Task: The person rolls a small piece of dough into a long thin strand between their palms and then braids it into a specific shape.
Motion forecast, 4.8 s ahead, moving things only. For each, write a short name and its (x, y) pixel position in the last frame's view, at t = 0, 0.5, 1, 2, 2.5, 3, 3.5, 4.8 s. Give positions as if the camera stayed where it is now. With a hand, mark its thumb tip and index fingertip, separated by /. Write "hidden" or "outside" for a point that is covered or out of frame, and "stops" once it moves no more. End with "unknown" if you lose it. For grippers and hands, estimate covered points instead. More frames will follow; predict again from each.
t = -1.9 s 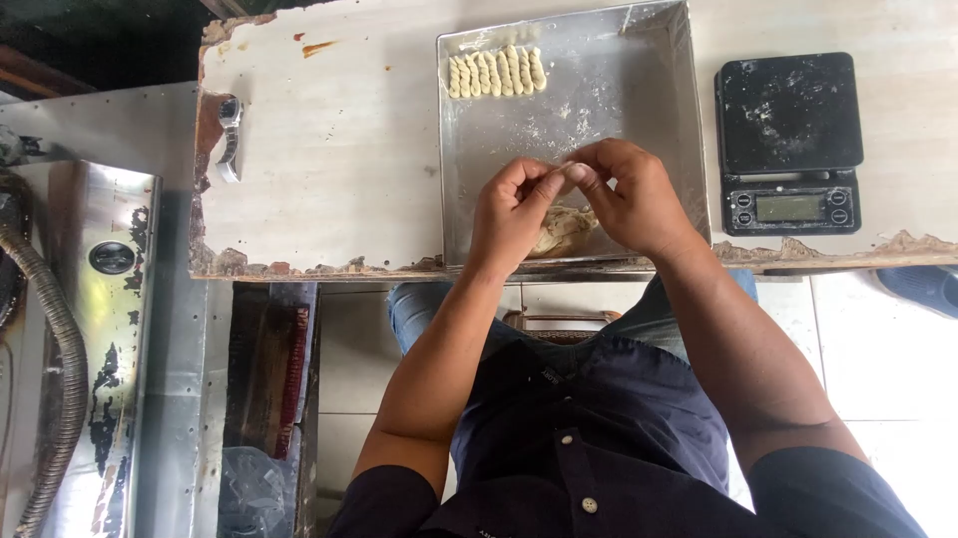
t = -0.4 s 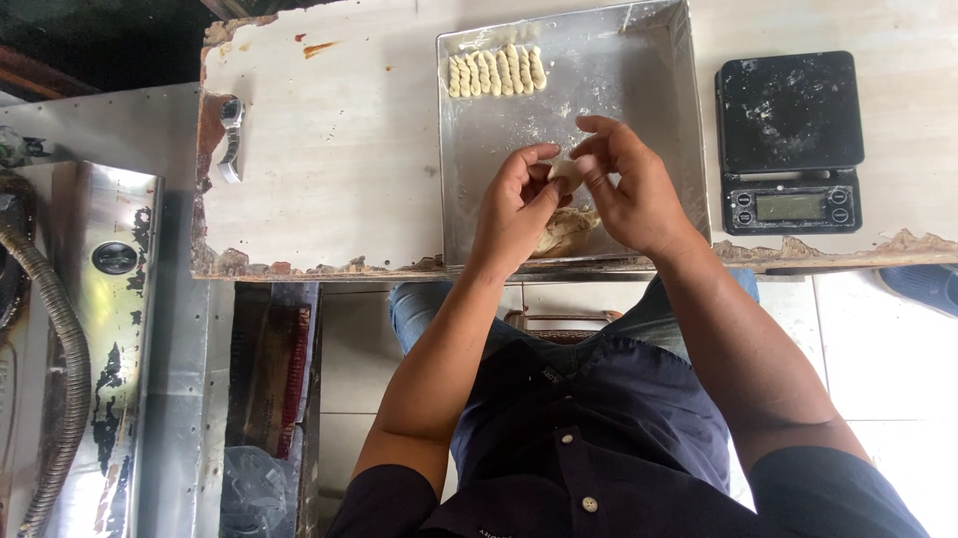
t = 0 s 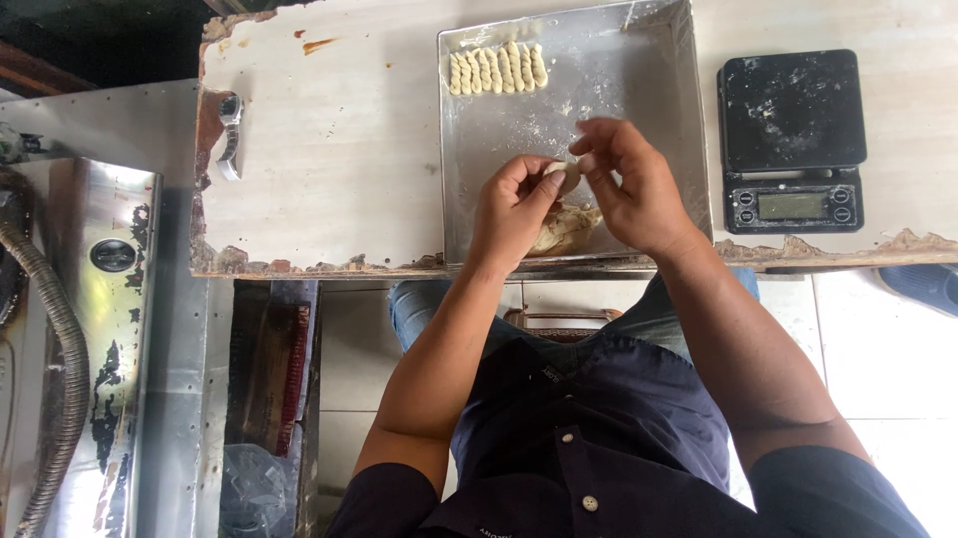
left hand: (573, 174)/(572, 168) (562, 177)/(561, 166) (559, 173)/(561, 162) (555, 171)/(550, 157) (573, 180)/(576, 155) (563, 178)/(548, 136) (559, 179)/(560, 157) (563, 178)/(564, 162)
right hand: (585, 159)/(582, 134) (573, 175)/(580, 127) (574, 172)/(575, 142) (575, 175)/(578, 165) (569, 178)/(569, 174) (573, 173)/(577, 155) (572, 163)/(572, 160) (573, 167)/(577, 163)

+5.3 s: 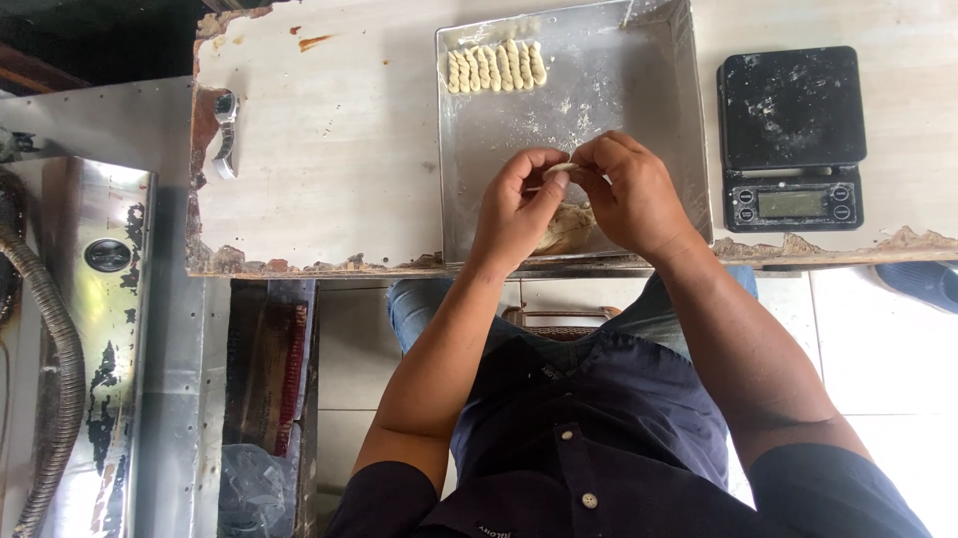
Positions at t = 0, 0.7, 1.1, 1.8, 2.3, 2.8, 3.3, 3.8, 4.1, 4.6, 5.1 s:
right hand: (575, 170)/(579, 164) (578, 162)/(576, 133) (576, 153)/(569, 148) (573, 169)/(568, 150) (568, 171)/(566, 160) (571, 177)/(563, 155) (571, 171)/(568, 158) (568, 170)/(567, 157) (574, 158)/(571, 152) (563, 169)/(568, 153) (573, 167)/(575, 162)

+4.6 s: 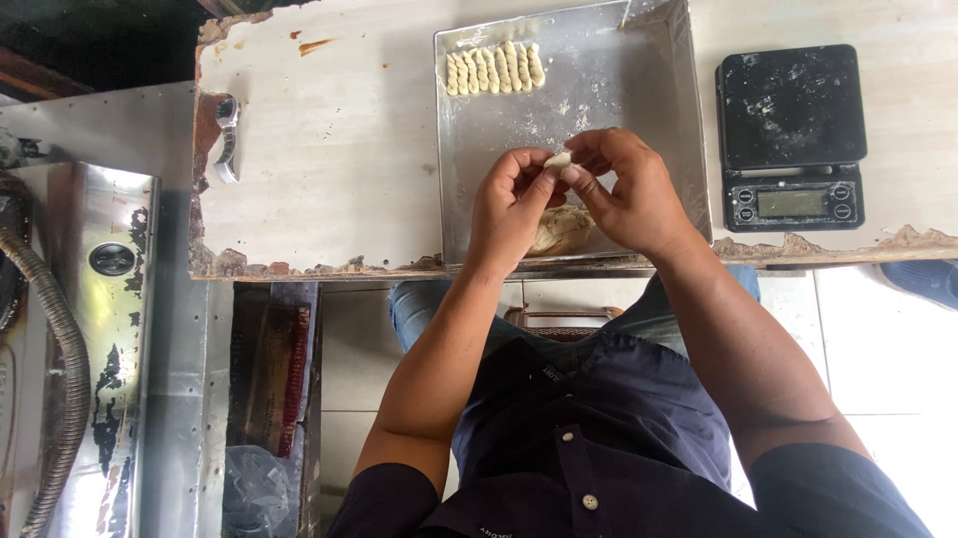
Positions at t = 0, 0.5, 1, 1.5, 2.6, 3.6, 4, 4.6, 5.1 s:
right hand: (562, 171)/(567, 154) (572, 168)/(574, 163) (570, 166)/(574, 162) (572, 170)/(574, 165) (568, 164)/(569, 155) (578, 173)/(572, 148) (586, 170)/(579, 163) (569, 173)/(573, 166) (578, 162)/(580, 159)

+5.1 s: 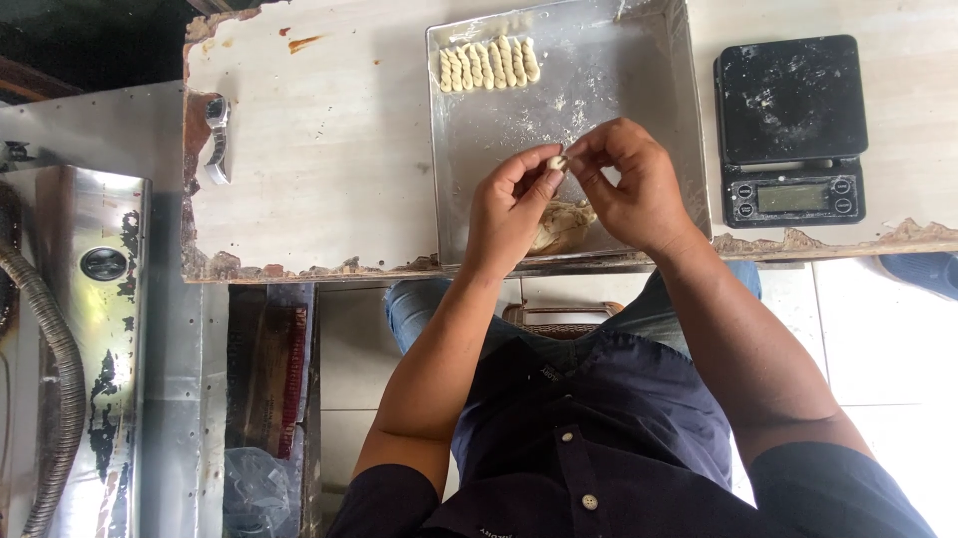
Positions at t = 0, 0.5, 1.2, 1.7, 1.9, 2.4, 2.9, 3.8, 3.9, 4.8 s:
left hand: (558, 172)/(558, 147) (565, 177)/(556, 148) (560, 172)/(557, 164) (555, 176)/(553, 160) (554, 174)/(554, 162) stops
right hand: (573, 158)/(575, 155) (567, 159)/(573, 163) (569, 160)/(574, 159) (571, 163)/(577, 163) (568, 149)/(565, 154) (574, 149)/(570, 145) (564, 157)/(567, 154) (575, 148)/(566, 147) (570, 160)/(572, 160) (568, 160)/(586, 104)

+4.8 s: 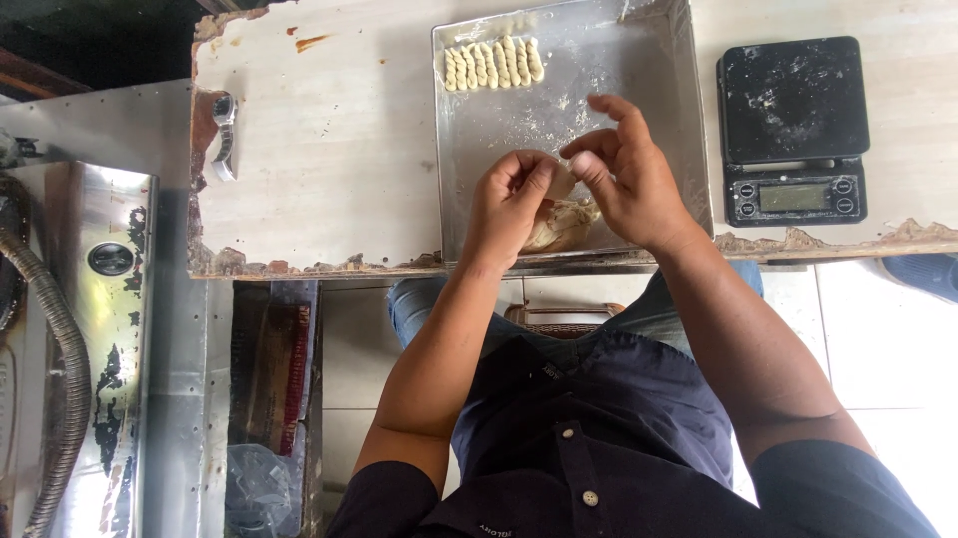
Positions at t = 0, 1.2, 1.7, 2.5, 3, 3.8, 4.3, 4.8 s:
left hand: (551, 166)/(555, 168) (553, 174)/(558, 162) (556, 170)/(553, 157) (551, 168)/(550, 137) (554, 165)/(557, 156) (552, 183)/(557, 167) (559, 190)/(561, 174) (559, 192)/(562, 176)
right hand: (571, 160)/(590, 106) (574, 164)/(570, 160) (575, 170)/(571, 156) (565, 167)/(570, 152) (557, 169)/(574, 144) (568, 180)/(565, 164) (564, 183)/(569, 159) (566, 176)/(569, 168)

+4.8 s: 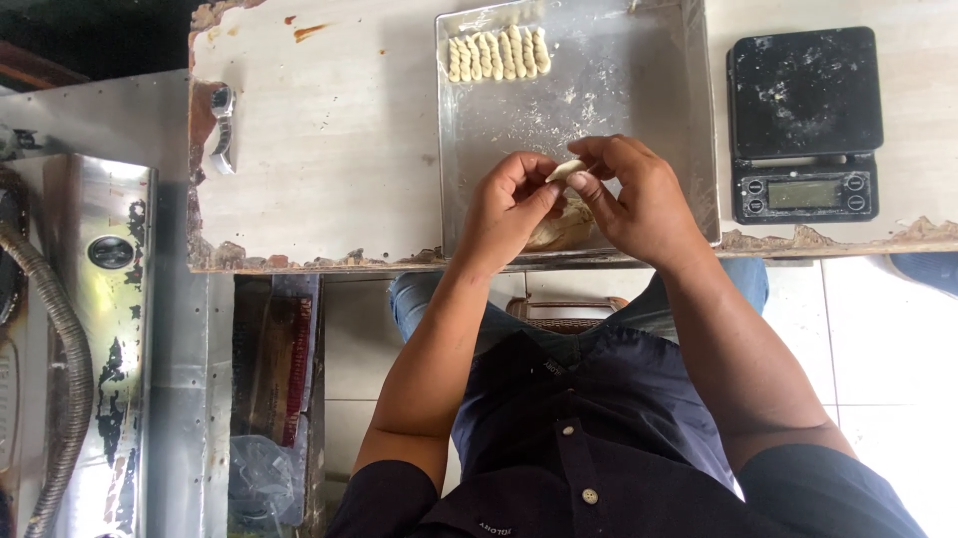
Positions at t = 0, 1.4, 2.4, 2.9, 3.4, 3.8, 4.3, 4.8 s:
right hand: (570, 170)/(573, 161) (583, 179)/(594, 113) (573, 194)/(574, 153) (575, 178)/(576, 152) (569, 180)/(566, 178) (570, 186)/(571, 165) (572, 187)/(568, 180) (573, 178)/(571, 162)

